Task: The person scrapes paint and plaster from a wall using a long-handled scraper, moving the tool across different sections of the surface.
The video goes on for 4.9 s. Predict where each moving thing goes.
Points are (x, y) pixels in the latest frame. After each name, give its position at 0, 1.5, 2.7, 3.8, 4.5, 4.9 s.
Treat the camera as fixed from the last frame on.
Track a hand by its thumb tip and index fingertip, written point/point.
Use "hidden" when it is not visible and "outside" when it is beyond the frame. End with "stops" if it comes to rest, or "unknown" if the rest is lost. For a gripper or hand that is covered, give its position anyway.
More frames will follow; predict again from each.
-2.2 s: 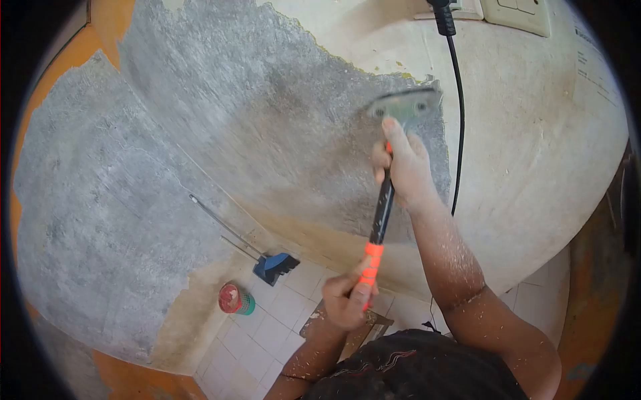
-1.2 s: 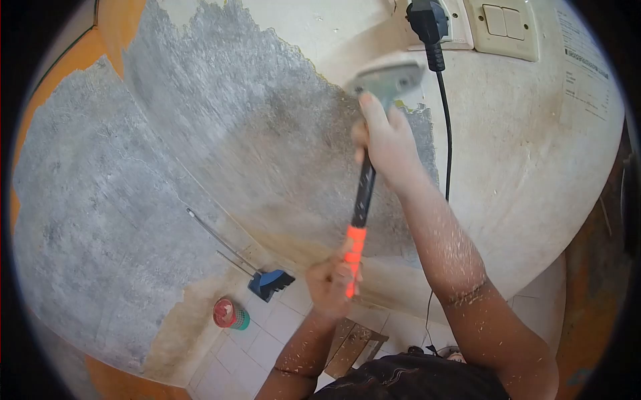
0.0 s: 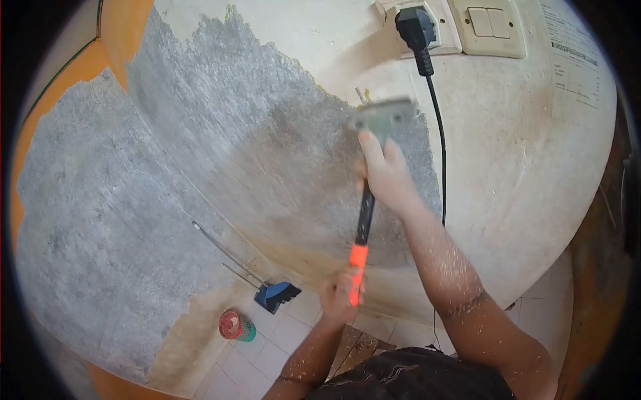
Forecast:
long-handled scraper with orange and black handle: (367, 207) (361, 211) (354, 208) (336, 190) (339, 198) (333, 195)
left hand: (346, 283)/(363, 271) (330, 292)/(355, 271) (330, 299)/(356, 273) (315, 268)/(339, 249) (335, 271)/(347, 259) (325, 267)/(339, 257)
right hand: (363, 130)/(362, 151) (354, 133)/(354, 154) (346, 135)/(348, 153) (324, 111)/(330, 130) (326, 124)/(330, 141) (326, 123)/(327, 142)

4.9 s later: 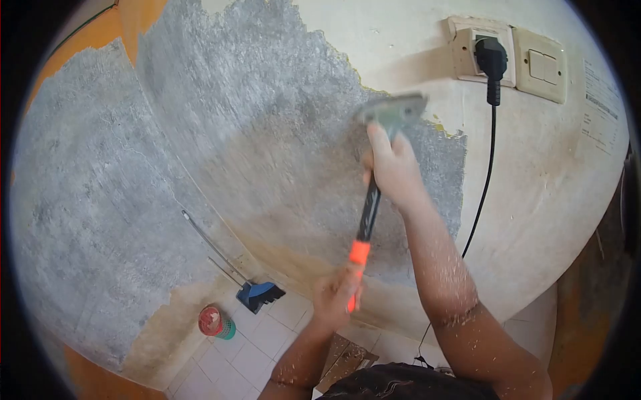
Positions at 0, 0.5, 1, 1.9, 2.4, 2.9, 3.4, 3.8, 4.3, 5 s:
long-handled scraper with orange and black handle: (371, 205) (396, 234) (404, 231) (408, 238) (407, 240) (399, 229) (403, 247) (399, 248) (381, 268) (404, 232)
left hand: (354, 281)/(364, 269) (374, 305)/(377, 288) (380, 317)/(385, 298) (392, 313)/(396, 298) (391, 315)/(393, 301) (382, 318)/(384, 298) (391, 330)/(394, 311) (387, 324)/(392, 304) (357, 326)/(350, 307) (383, 305)/(369, 285)
right hand: (373, 128)/(368, 148) (412, 163)/(402, 175) (422, 154)/(411, 167) (422, 162)/(412, 174) (418, 168)/(409, 180) (416, 151)/(404, 162) (411, 175)/(400, 185) (410, 168)/(400, 182) (397, 206)/(383, 220) (421, 160)/(402, 166)

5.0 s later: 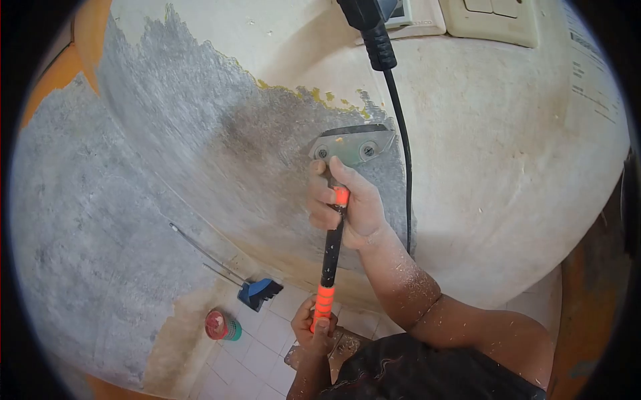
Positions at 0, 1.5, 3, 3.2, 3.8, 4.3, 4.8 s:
long-handled scraper with orange and black handle: (334, 243) (362, 252) (358, 240) (366, 251) (356, 233) (361, 236) (364, 245)
left hand: (323, 320)/(317, 294) (353, 325)/(338, 297) (337, 322)/(322, 285) (345, 330)/(330, 294) (331, 318)/(319, 281) (338, 320)/(326, 284) (342, 321)/(329, 285)
right hand: (337, 158)/(314, 171) (387, 158)/(358, 171) (399, 124)/(361, 139) (406, 143)/(373, 158) (402, 118)/(361, 132) (403, 121)/(365, 140) (402, 143)/(366, 159)

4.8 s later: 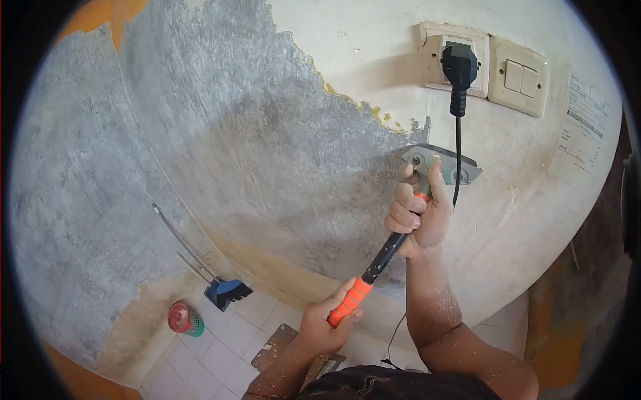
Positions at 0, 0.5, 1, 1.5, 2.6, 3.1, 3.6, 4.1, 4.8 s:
long-handled scraper with orange and black handle: (396, 239) (399, 214) (390, 215) (383, 232) (362, 217) (373, 226) (368, 236) (370, 219) (359, 222)
left hand: (358, 311)/(350, 276) (355, 298)/(349, 260) (349, 299)/(340, 262) (353, 309)/(343, 274) (345, 299)/(326, 270) (341, 341)/(325, 285) (351, 340)/(347, 326) (347, 321)/(337, 313) (341, 324)/(332, 320)
right hand: (437, 166)/(416, 171) (448, 127)/(422, 135) (434, 132)/(413, 140) (416, 148)/(393, 160) (386, 133)/(372, 147) (394, 148)/(379, 160) (395, 149)/(381, 166) (400, 127)/(381, 145) (389, 132)/(371, 149)

